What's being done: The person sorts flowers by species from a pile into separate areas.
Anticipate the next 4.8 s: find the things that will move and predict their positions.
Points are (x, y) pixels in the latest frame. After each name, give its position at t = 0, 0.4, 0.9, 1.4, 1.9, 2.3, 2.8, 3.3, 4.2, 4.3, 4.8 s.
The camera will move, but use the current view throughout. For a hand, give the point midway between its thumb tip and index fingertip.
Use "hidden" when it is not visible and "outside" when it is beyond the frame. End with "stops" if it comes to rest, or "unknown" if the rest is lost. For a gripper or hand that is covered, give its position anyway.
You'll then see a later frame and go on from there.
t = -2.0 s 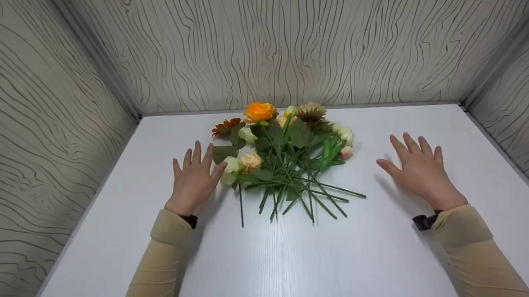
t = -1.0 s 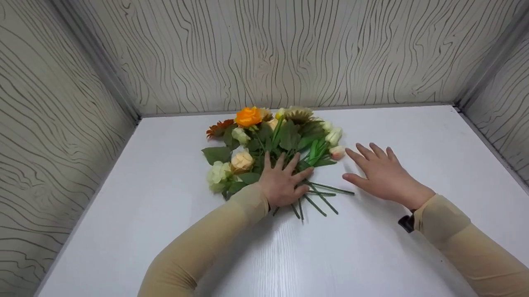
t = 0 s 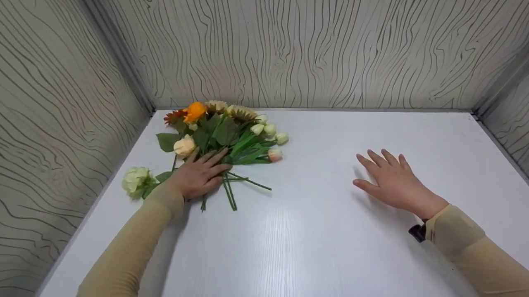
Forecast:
cream sunflower: hidden (220, 134) (224, 132) (221, 135) (221, 128) (276, 122) (289, 125) (293, 129) (373, 124) (406, 128) (448, 150)
right hand: (362, 176) (365, 174) (392, 151) (390, 158) (382, 159) (342, 164) (313, 191) (311, 197) (402, 176) (432, 180) (476, 198)

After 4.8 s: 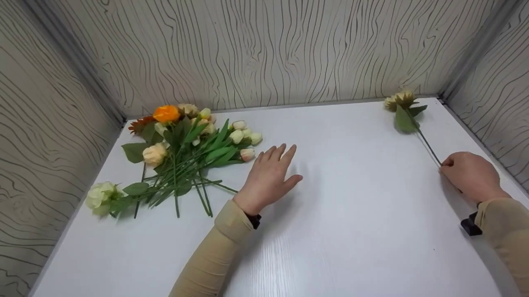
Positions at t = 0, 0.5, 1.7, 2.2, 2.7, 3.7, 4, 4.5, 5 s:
white rose: (136, 192) (136, 192) (136, 192) (133, 192) (136, 182) (209, 138) (268, 126) (285, 132) (287, 136)
left hand: (304, 169) (304, 170) (274, 161) (177, 193) (168, 198) (226, 158) (277, 144) (296, 148) (296, 148)
right hand: (449, 178) (451, 180) (338, 159) unknown

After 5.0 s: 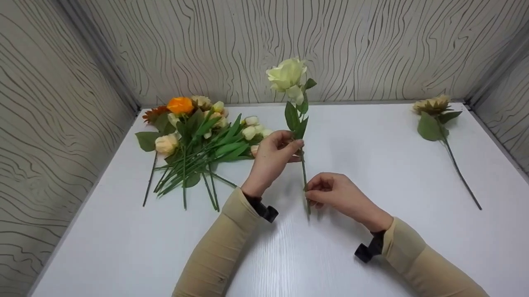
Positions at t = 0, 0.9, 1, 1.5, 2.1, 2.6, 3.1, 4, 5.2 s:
white rose: (299, 136) (341, 132) (355, 135) (367, 143) stops
orange rose: (184, 147) (184, 147) (184, 147) (184, 147) (184, 147) (184, 147) (183, 149) (190, 130) (291, 117)
left hand: (308, 148) (308, 150) (306, 154) (306, 159) (298, 155) (206, 158) (186, 169) (199, 153) (299, 138)
right hand: (312, 201) (352, 175) (365, 173) (379, 175) (384, 156) (340, 165) (285, 200) (300, 187) (301, 192)

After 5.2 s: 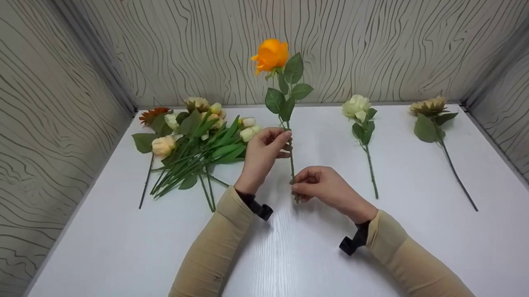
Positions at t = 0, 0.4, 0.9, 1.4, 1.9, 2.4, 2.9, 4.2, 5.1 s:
orange rose: (288, 120) (289, 124) (298, 130) (366, 127) (382, 141) (370, 145) (370, 147) (379, 140) (379, 140)
cream sunflower: (188, 128) (188, 128) (188, 128) (188, 128) (188, 128) (188, 128) (188, 128) (185, 131) (309, 130)
left hand: (296, 140) (295, 141) (304, 146) (331, 174) (332, 185) (330, 186) (307, 171) (170, 173) (302, 176)
right hand: (298, 194) (298, 198) (307, 180) (372, 162) (387, 173) (380, 177) (377, 167) (302, 203) (333, 163)

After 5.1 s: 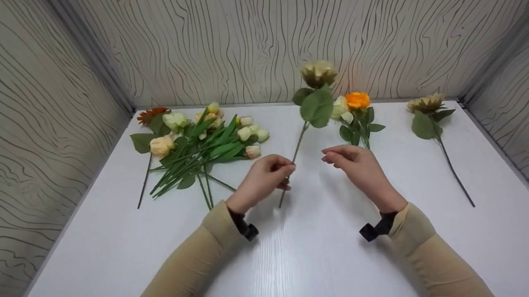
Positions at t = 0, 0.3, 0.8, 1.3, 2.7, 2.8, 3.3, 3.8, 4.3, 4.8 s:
cream sunflower: (305, 128) (341, 136) (345, 138) (341, 136) (423, 141) stops
yellow tulip: (193, 136) (193, 136) (193, 136) (193, 136) (193, 136) (193, 136) (193, 136) (193, 136) (183, 137) (177, 130)
left hand: (300, 175) (333, 183) (338, 202) (340, 197) (345, 206) (339, 202) (245, 155) (185, 160) (177, 160) (178, 149)
right hand: (330, 161) (342, 154) (345, 152) (344, 153) (440, 154) (438, 148) (358, 155) (290, 193) (291, 192) (300, 182)

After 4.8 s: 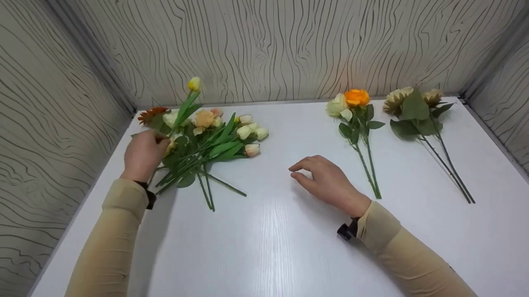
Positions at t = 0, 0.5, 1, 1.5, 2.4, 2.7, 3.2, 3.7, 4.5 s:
yellow tulip: (175, 130) (295, 140) (319, 144) (320, 144) (317, 145) (295, 142) (288, 146) stops
pale pink tulip: (224, 134) (224, 134) (224, 134) (224, 134) (224, 134) (224, 134) (224, 134) (224, 134) (215, 141)
left hand: (178, 148) (296, 164) (322, 176) (325, 180) (323, 182) (304, 171) (296, 168) (298, 166) (198, 161)
right hand: (298, 180) (322, 153) (323, 155) (324, 149) (321, 153) (318, 153) (319, 156) (318, 158) (286, 194)

